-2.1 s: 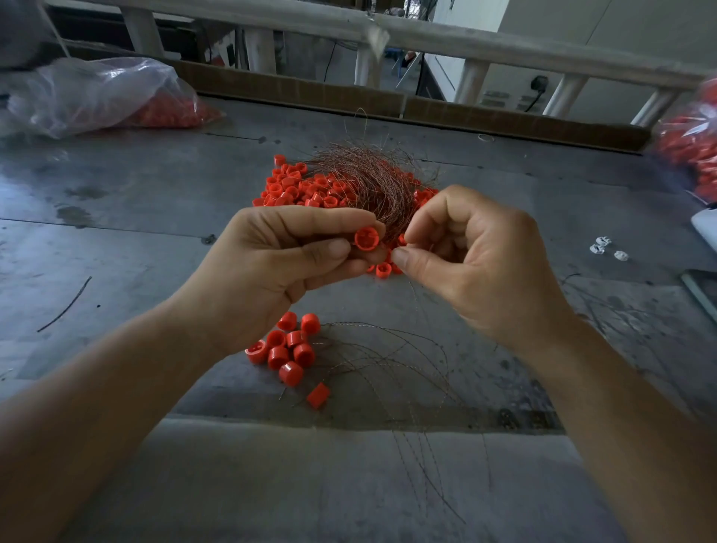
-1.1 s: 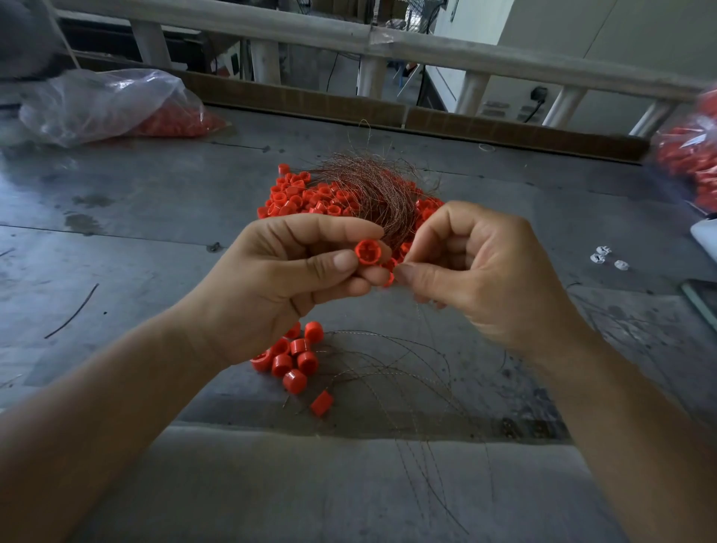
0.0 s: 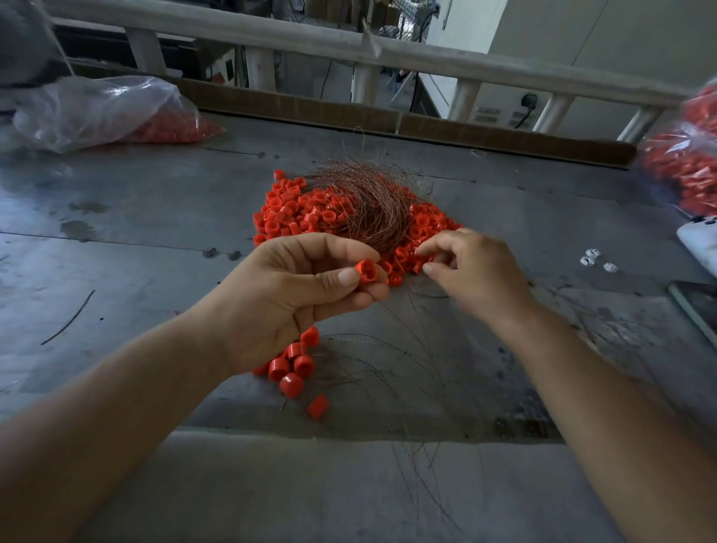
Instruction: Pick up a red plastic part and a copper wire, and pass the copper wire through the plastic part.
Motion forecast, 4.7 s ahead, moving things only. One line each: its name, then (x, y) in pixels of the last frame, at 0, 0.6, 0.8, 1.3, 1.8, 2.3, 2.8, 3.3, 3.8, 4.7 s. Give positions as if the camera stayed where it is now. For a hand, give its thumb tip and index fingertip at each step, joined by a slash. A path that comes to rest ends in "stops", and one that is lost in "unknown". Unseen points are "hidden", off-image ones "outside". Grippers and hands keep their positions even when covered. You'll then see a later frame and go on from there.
red plastic cap: (366, 271) (366, 272) (361, 270) (362, 273) (360, 275) (356, 270) (357, 277) (357, 280) (360, 281) (364, 299)
thin copper wire: (410, 331) (406, 332) (404, 334) (402, 337) (398, 337) (395, 333) (395, 341) (389, 349) (389, 351) (395, 387)
small red plastic insert: hidden (415, 241) (398, 251) (393, 256) (382, 260) (367, 267) (363, 276) (361, 279) (364, 278) (364, 298)
left hand: (351, 283)/(381, 265) (354, 284)/(383, 268) (350, 282)/(378, 269) (350, 285)/(377, 270) (354, 288)/(380, 274) (351, 282)/(371, 263) (353, 288)/(367, 266) (353, 288)/(374, 278) (355, 288)/(381, 275) (379, 319)/(384, 230)
right hand: (421, 263)/(413, 251) (415, 243)/(409, 232) (401, 250)/(387, 243) (396, 259)/(383, 251) (376, 264)/(372, 255) (357, 280)/(359, 255) (355, 287)/(349, 256) (354, 289)/(351, 257) (352, 287)/(357, 263) (351, 301)/(349, 299)

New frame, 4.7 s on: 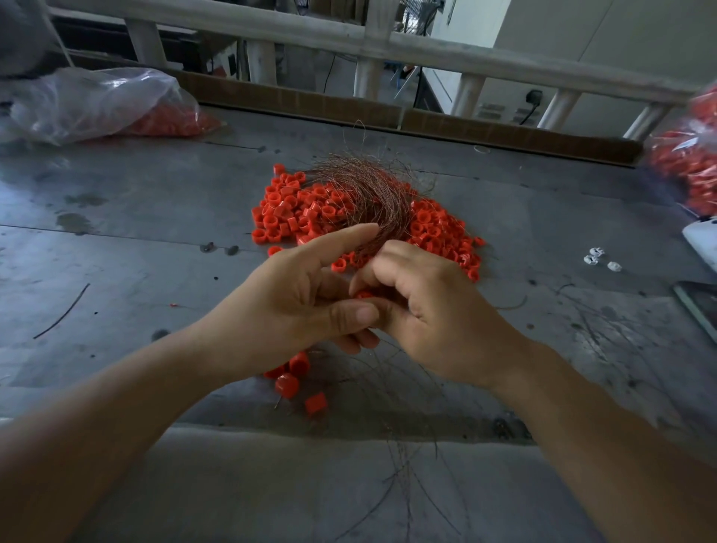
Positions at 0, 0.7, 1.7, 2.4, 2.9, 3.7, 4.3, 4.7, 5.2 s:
red plastic cap: (364, 296) hidden (306, 346) stops
thin copper wire: (394, 386) (413, 372) (402, 378) (401, 383) (401, 383) hidden hidden hidden hidden
red plastic cap: hidden hidden (277, 254) (302, 255) (320, 256) (360, 286) (308, 269) (323, 263) (348, 251)
thin copper wire: hidden hidden hidden hidden hidden hidden (437, 221) (405, 205) (438, 275)
left hand: (379, 316)/(385, 226) (381, 289)/(390, 234) (269, 250)/(275, 226) (272, 247)/(279, 236) (328, 258)/(333, 247) (369, 294)/(372, 280) (316, 273)/(322, 258) (282, 218)/(288, 193) (354, 277)/(364, 242)
right hand: (350, 298)/(349, 296) (330, 315)/(335, 270) (351, 336)/(365, 344) (361, 302)/(391, 321) (375, 273)/(404, 297) (384, 272)/(368, 235) (456, 188)/(456, 163) (538, 145)/(567, 90) (416, 224)/(400, 200)

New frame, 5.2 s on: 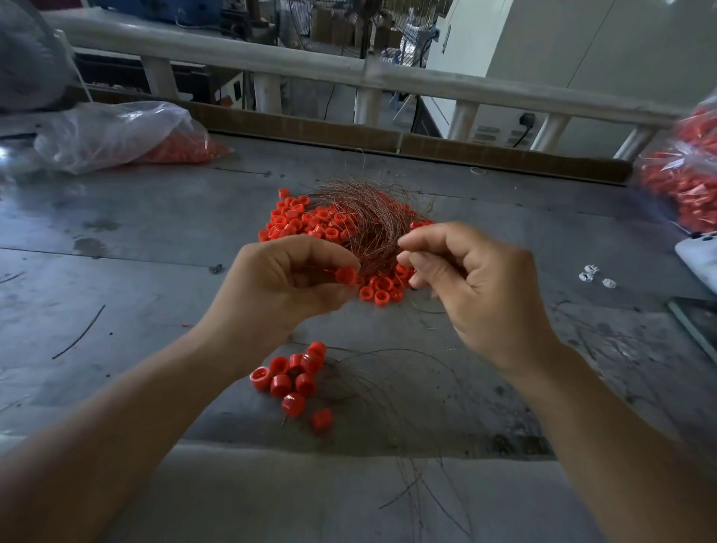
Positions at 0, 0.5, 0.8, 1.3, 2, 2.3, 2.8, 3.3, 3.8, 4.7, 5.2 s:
red plastic cap: (346, 275) (352, 276) (354, 277) (359, 277) (361, 280) (358, 278) (362, 278) (365, 285) (372, 298) (367, 296) (361, 292)
thin copper wire: (431, 297) (376, 277) (377, 275) (381, 274) (381, 277) (381, 276) (398, 307) (400, 306) (446, 319) hidden hidden
left hand: (352, 300)/(361, 266) (353, 307)/(367, 260) (349, 300)/(378, 261) (350, 300)/(377, 265) (346, 299)/(378, 270) (347, 297)/(379, 269) (355, 298)/(379, 256) (357, 299)/(386, 277) (362, 311)/(390, 288) (359, 310)/(390, 286) (354, 305)/(377, 292)
right hand: (409, 249)/(394, 228) (377, 275)/(374, 274) (378, 275)/(376, 272) (388, 268)/(384, 271) (387, 273)/(385, 278) (386, 272)/(383, 277) (387, 276)/(379, 260) (363, 292)/(383, 285) (441, 270)/(440, 273) (414, 263)/(397, 256) (398, 276)/(384, 257)

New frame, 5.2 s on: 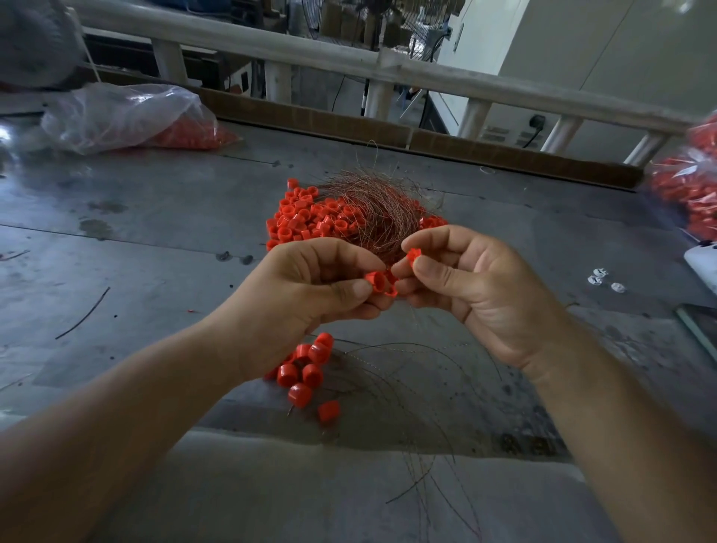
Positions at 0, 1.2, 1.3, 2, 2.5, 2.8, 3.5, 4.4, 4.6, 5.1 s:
red plastic cap: (375, 282) (375, 283) (377, 285) (381, 286) (377, 290) (379, 293) (379, 304) (321, 275) (315, 294) (302, 335)
thin copper wire: hidden hidden hidden hidden hidden hidden hidden (382, 265) (362, 294) (352, 338)
small red plastic insert: (414, 256) (382, 282) (382, 284) (385, 285) (380, 289) (379, 290) (379, 303) (321, 275) hidden hidden
left hand: (367, 295)/(393, 282) (373, 296)/(389, 277) (373, 299)/(388, 276) (381, 304)/(403, 278) (373, 306)/(396, 286) (382, 313)/(399, 287) (412, 340)/(403, 230) (315, 270)/(362, 238) (317, 295)/(331, 286) (312, 276)/(315, 265)
right hand: (413, 267)/(399, 248) (375, 293)/(372, 260) (376, 294)/(372, 258) (380, 297)/(378, 265) (373, 298)/(372, 270) (367, 309)/(360, 254) (365, 309)/(363, 305) (386, 265)/(387, 280) (372, 305)/(376, 314) (350, 342)/(368, 336)

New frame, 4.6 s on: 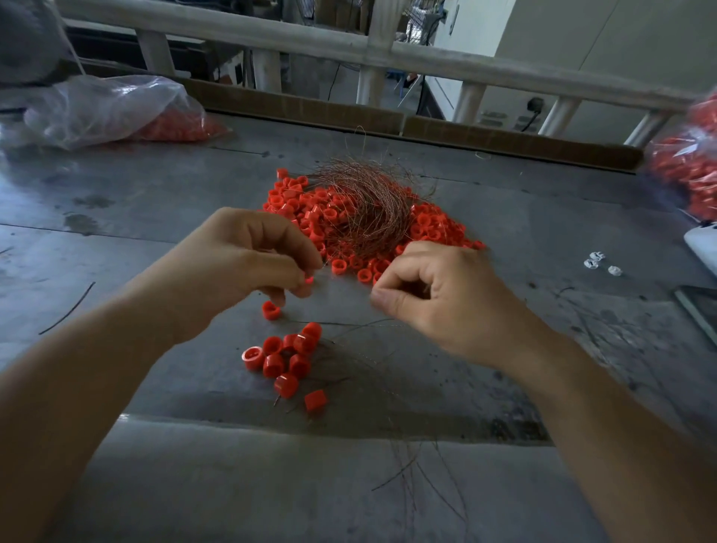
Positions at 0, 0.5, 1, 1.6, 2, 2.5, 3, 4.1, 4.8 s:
red plastic cap: (302, 286) (291, 328) stops
thin copper wire: (353, 286) (343, 330) (386, 323) (386, 323) (386, 323) (386, 323) (386, 323) hidden hidden
red plastic cap: (308, 280) (308, 280) hidden hidden hidden hidden (345, 256) (354, 265) (350, 253)
thin copper wire: hidden hidden hidden (346, 270) (362, 264) (371, 252) (389, 230) (375, 259) (370, 262)
left hand: (307, 288)/(320, 278) (304, 269)/(305, 257) (316, 281)/(334, 241) (326, 273)/(339, 262) (355, 277)/(375, 246) (351, 271)/(365, 238) (352, 281)/(360, 240) (370, 292)/(369, 257) (366, 281)/(363, 246)
right hand: (363, 296)/(367, 305) (341, 334)/(360, 328) (368, 282)/(378, 289) (373, 283)/(381, 291) (364, 295)/(354, 253) (385, 253)/(388, 257) (417, 216)/(416, 199) (376, 254)/(377, 265) (367, 268)/(373, 282)

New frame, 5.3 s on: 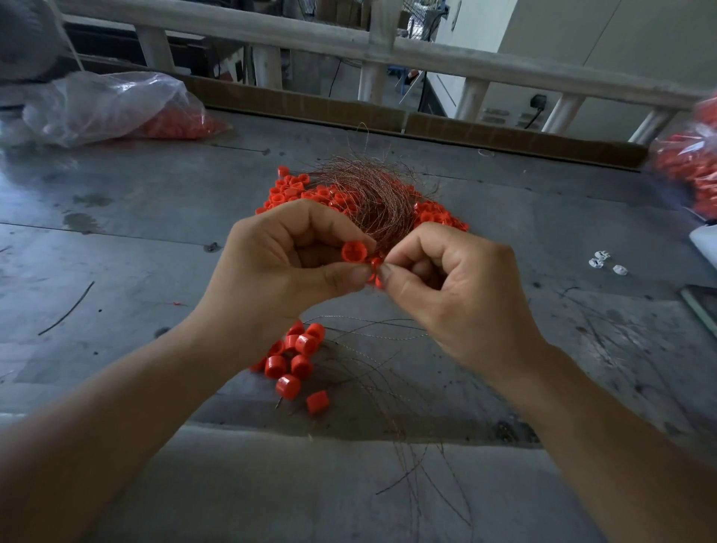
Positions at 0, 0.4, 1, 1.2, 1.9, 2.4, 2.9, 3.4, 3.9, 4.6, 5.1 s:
thin copper wire: (376, 260) (381, 259) (379, 256) (378, 257) (379, 256) (380, 254) (378, 257) (378, 260) (381, 266) (390, 271) (434, 238)
left hand: (373, 283)/(368, 246) (355, 266)/(374, 239) (344, 267)/(374, 240) (346, 266)/(374, 242) (344, 271)/(374, 240) (347, 266)/(375, 238) (345, 266)/(373, 242) (347, 264)/(374, 244) (346, 269)/(376, 250) (353, 277)/(382, 249) (352, 276)/(377, 257)
right hand: (372, 270)/(381, 283) (377, 263)/(382, 277) (376, 259)/(379, 271) (375, 257)/(379, 272) (373, 262)/(379, 274) (375, 258)/(379, 271) (377, 261)/(382, 277) (378, 262)/(382, 277) (382, 266)/(387, 277) (369, 294)/(390, 260) (453, 218)/(463, 220)

